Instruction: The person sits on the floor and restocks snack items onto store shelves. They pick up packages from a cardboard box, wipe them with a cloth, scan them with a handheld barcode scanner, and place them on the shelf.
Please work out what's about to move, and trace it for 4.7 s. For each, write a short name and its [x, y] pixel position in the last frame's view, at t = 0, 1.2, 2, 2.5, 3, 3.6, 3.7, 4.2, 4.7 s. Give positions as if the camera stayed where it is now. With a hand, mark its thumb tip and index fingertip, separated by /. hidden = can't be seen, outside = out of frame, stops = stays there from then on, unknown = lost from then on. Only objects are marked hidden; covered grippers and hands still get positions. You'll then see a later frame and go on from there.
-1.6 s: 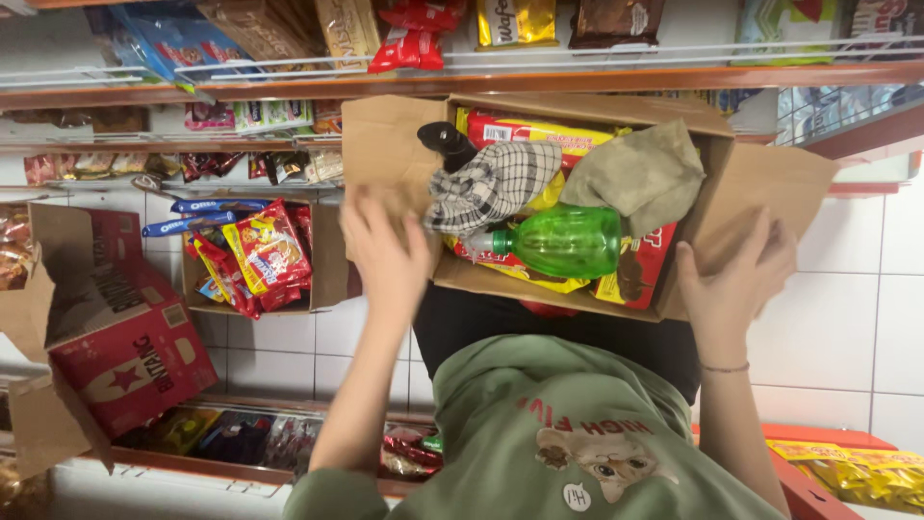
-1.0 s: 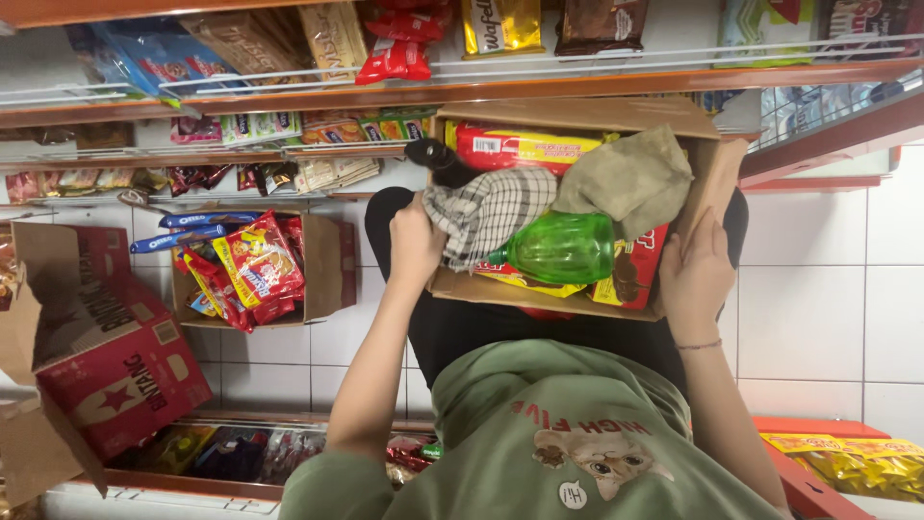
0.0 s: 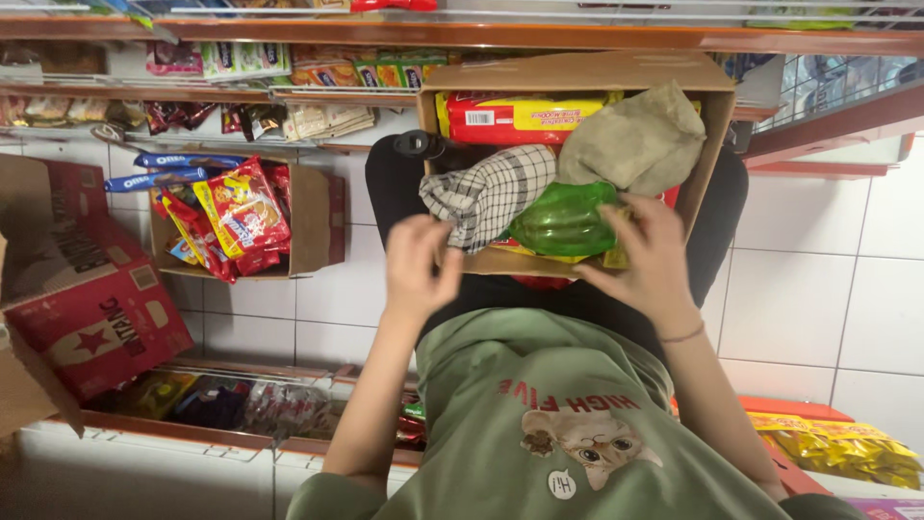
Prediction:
green spray bottle: [560, 221] [581, 255] [519, 206] [323, 218] [133, 285] [168, 269] [168, 269] [179, 258] [179, 258]
checkered cloth: [487, 194] [508, 150] [521, 210] [521, 210] [521, 210] [521, 210] [521, 210] [521, 210] [495, 214]
left hand: [453, 242]/[447, 217] [503, 259]/[489, 190] [422, 239]/[412, 197] [221, 303]/[251, 291] [132, 315]/[144, 310] [167, 268]/[180, 264] [177, 263]/[190, 261] [287, 236]/[287, 224] [489, 284]/[491, 229]
right hand: [593, 259]/[618, 206] [601, 279]/[649, 231] [580, 226]/[571, 156] [352, 226]/[329, 162] [208, 294]/[181, 266] [197, 299]/[180, 280] [199, 299]/[182, 280] [219, 234]/[198, 218] [502, 201]/[498, 180]

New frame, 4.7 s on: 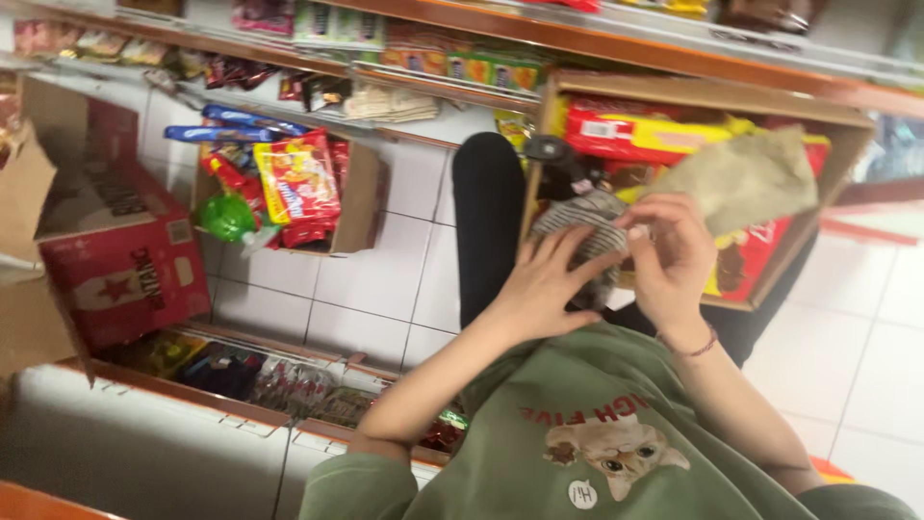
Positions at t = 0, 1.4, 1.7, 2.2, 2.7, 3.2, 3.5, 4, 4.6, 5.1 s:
beige cloth: [736, 181] [727, 257] [624, 232] [546, 230] [519, 192] [641, 133] [748, 151] [805, 187] [648, 217] [834, 186]
checkered cloth: [580, 238] [680, 282] stops
red and yellow Better biscuit pack: [650, 137] [650, 137] [650, 137] [623, 150] [691, 169] [649, 238] [677, 258] [700, 292] [840, 240] [771, 236]
left hand: [588, 308]/[606, 254] [715, 284]/[742, 216] [625, 247]/[631, 220] [537, 240]/[545, 211] [499, 205]/[520, 173] [659, 205]/[636, 135] [699, 184]/[714, 142] [774, 271]/[841, 217] [612, 229]/[627, 208] [787, 267]/[818, 195]
right hand: [635, 229]/[640, 208] [786, 258]/[779, 232] [725, 183]/[725, 160] [643, 189]/[660, 148] [736, 197]/[755, 172] [695, 245]/[680, 213] [744, 224]/[711, 195] [778, 230]/[760, 188] [903, 261]/[848, 191] [798, 255]/[770, 203]

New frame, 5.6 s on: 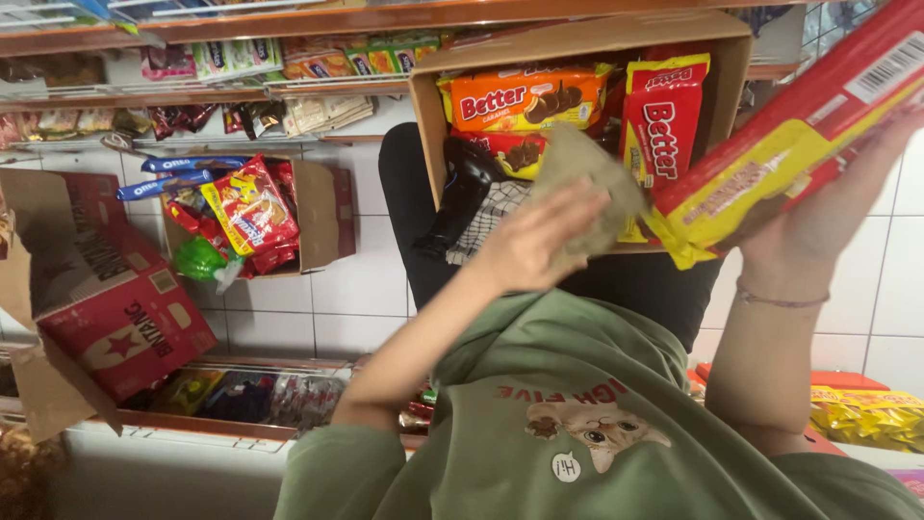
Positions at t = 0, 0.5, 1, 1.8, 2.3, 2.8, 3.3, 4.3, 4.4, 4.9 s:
beige cloth: [589, 185] [529, 133] stops
checkered cloth: [491, 220] [517, 221] [589, 256] [617, 229] [551, 211] [606, 252] [624, 89] [585, 196] [559, 194] [687, 241]
red and yellow Better biscuit pack: [794, 137] [717, 177] [634, 158] [695, 106] [701, 144] [683, 124] [603, 228] [739, 172] [679, 178] [587, 176]
left hand: [595, 257]/[612, 205] [513, 258]/[520, 192] [582, 312]/[574, 261] [594, 277]/[608, 234] [592, 286]/[542, 201] [612, 294]/[628, 278] [626, 198]/[630, 117] [608, 259]/[619, 190] [597, 261]/[601, 201] [468, 242]/[462, 190]
right hand: [903, 134]/[841, 96] [755, 170]/[716, 136] [647, 188]/[624, 156] [720, 144]/[671, 100] [745, 186]/[669, 109] [732, 132]/[685, 74] [643, 179]/[597, 163] [825, 160]/[722, 109] [760, 147]/[668, 115] [638, 183]/[602, 154]

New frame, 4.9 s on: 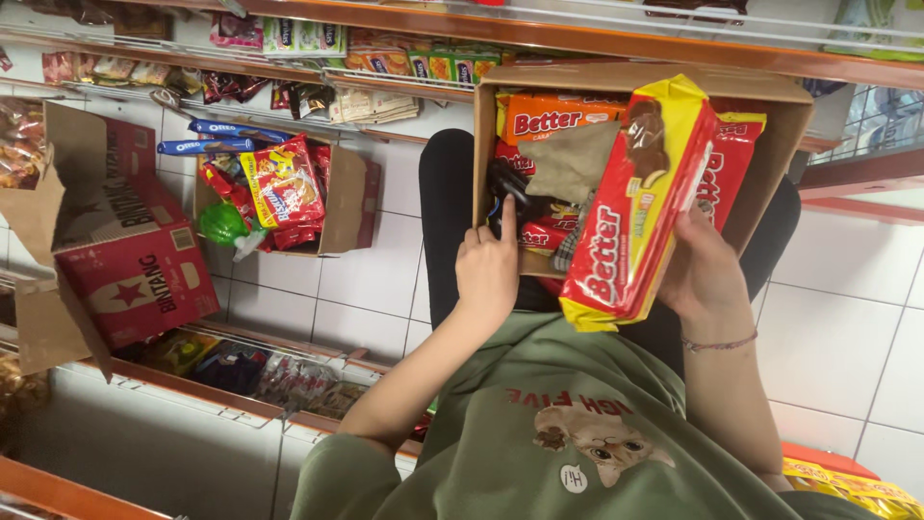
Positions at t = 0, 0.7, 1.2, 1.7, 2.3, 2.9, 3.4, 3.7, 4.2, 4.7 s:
black barcode scanner: [505, 195] [517, 179] [665, 267] [633, 226] [693, 204] [837, 189] outside hidden hidden hidden
red and yellow Better biscuit pack: [638, 202] [685, 238] [711, 243] [715, 230] [727, 157] [874, 122] outside hidden hidden hidden
left hand: [500, 248]/[504, 196] [501, 245]/[501, 205] [595, 307]/[610, 243] [609, 295]/[614, 231] [652, 281]/[669, 193] [709, 292]/[768, 122] [852, 315]/outside [915, 223]/outside outside outside
right hand: [686, 217]/[652, 184] [731, 248]/[664, 177] [722, 268]/[719, 179] [731, 273]/[745, 163] [667, 269]/[774, 153] [796, 249]/[898, 143] outside unknown

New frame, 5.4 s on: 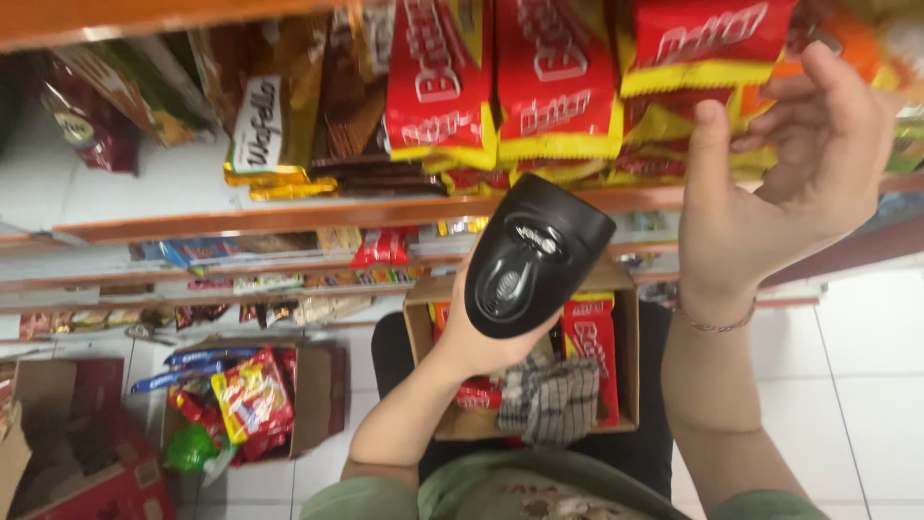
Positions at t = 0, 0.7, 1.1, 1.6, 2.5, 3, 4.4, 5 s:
black barcode scanner: [531, 257] [521, 364] [534, 383] [520, 388] [578, 456] [587, 468] [502, 385] [527, 408]
red and yellow Better biscuit pack: [592, 354] [577, 346] [567, 346] [657, 353] [630, 363] [633, 357] [569, 312] [731, 274]
left hand: [559, 309]/[539, 237] [543, 402]/[537, 384] [550, 420]/[544, 403] [538, 422]/[540, 387] [556, 492]/[567, 435] [568, 497]/[580, 439] [530, 447]/[519, 312] [550, 473]/[572, 321]
right hand: [711, 131]/[788, 75] [571, 354]/[600, 320] [567, 355]/[595, 330] [703, 346]/[694, 313] [666, 337]/[590, 322] [669, 326]/[588, 321] [597, 433]/[604, 348] [708, 426]/[726, 332]

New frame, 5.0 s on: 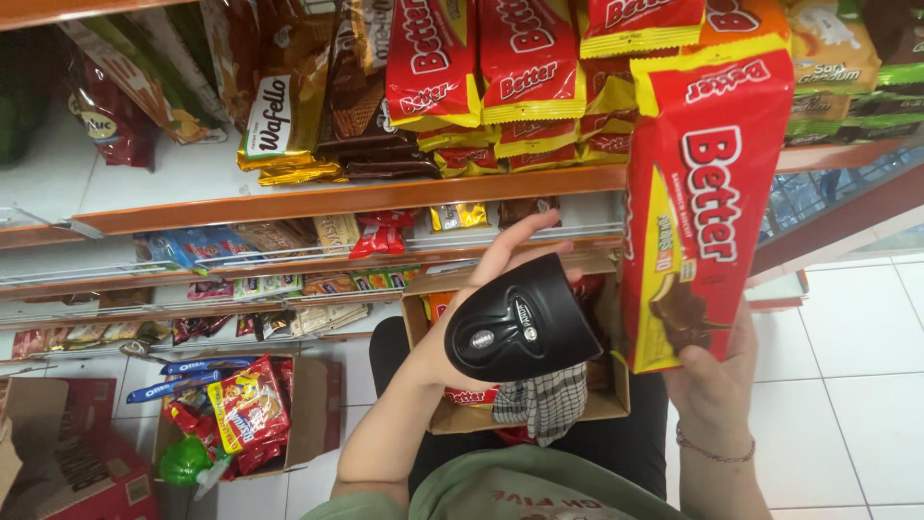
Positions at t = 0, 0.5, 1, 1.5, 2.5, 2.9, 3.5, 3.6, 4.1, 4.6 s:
black barcode scanner: [520, 321] [506, 316] [576, 296] [614, 320] [587, 189] [580, 191] [583, 199] [582, 202] [517, 273] [448, 361]
red and yellow Better biscuit pack: [700, 205] [707, 274] [779, 173] [780, 114] outside outside outside outside hidden hidden
left hand: [542, 369]/[558, 247] [538, 325]/[558, 239] [618, 349]/[629, 263] [632, 377]/[649, 219] [651, 223]/[602, 73] [640, 213]/[629, 131] [637, 228]/[628, 132] [641, 229]/[623, 125] [552, 315]/[540, 237] [470, 386]/[465, 382]
right hand: [688, 350]/[703, 271] [816, 317]/[870, 262] [694, 253]/[846, 189] [729, 252]/[795, 186] [790, 62]/[875, 23] [774, 39]/[818, 36] [776, 69]/[814, 37] [771, 69]/[812, 42] [695, 173]/[736, 157] [549, 331]/[564, 310]

